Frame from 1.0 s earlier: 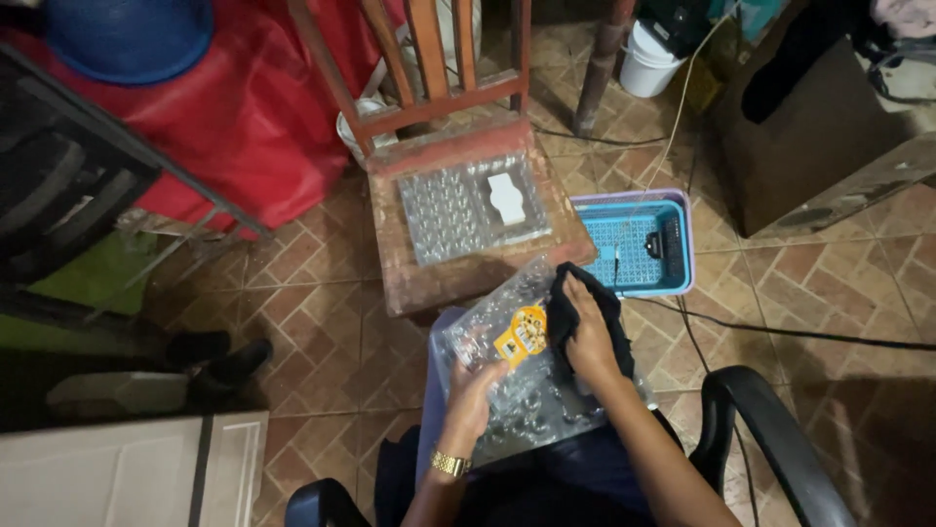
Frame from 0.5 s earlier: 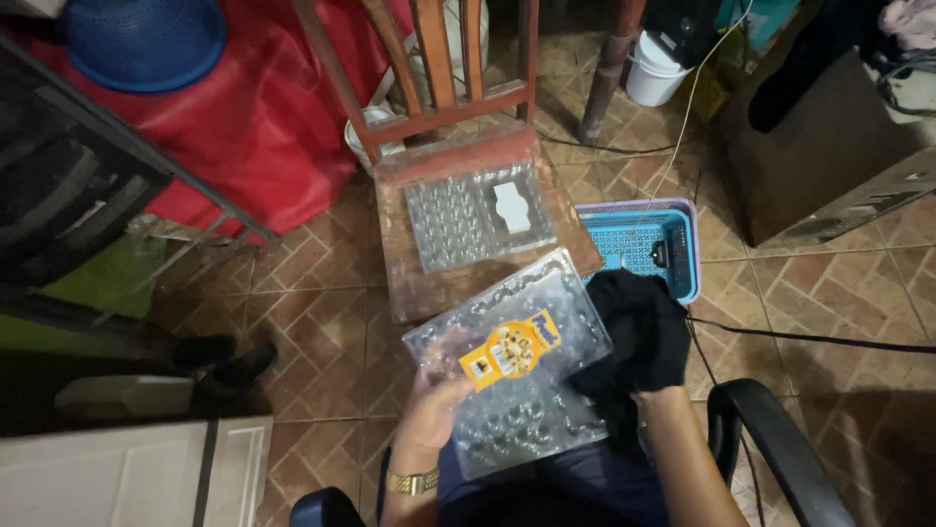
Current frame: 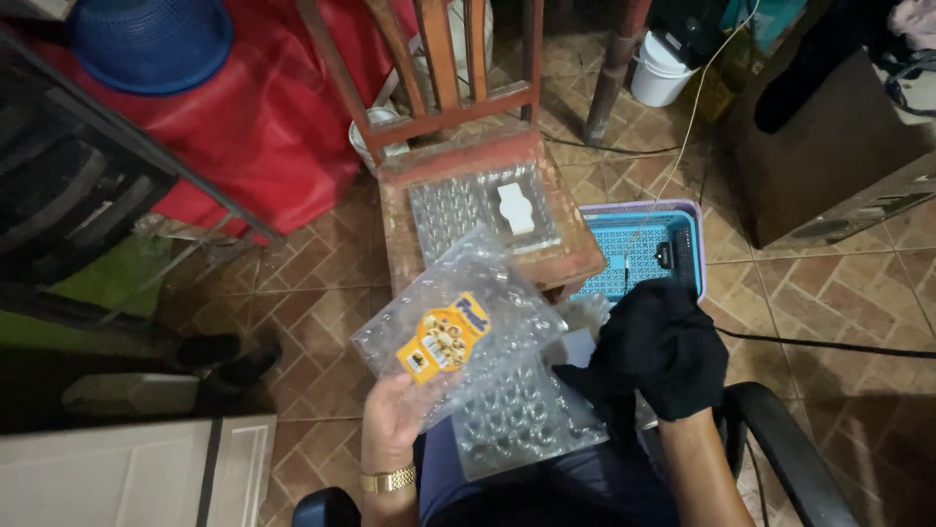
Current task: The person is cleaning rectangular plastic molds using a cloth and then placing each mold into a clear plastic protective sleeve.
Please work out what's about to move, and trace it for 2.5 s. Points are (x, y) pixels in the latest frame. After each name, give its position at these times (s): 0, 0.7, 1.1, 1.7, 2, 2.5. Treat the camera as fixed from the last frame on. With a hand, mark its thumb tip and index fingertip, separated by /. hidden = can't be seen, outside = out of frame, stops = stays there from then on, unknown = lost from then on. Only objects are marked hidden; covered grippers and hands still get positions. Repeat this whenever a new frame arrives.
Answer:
clear plastic mold with yellow label: (459, 328) (505, 364) (514, 370) (520, 383) stops
black cloth: (651, 351) (605, 373) (610, 368) (615, 370) (609, 369) (613, 358)
left hand: (415, 375)/(421, 332) (469, 395)/(462, 345) (475, 399)/(471, 349) (478, 408)/(475, 355) (474, 406)/(474, 356) (474, 409)/(477, 363)
right hand: (647, 342)/(642, 327) (608, 367)/(605, 350) (609, 355)/(605, 339) (606, 356)/(602, 339) (601, 356)/(596, 338) (592, 343)/(593, 323)

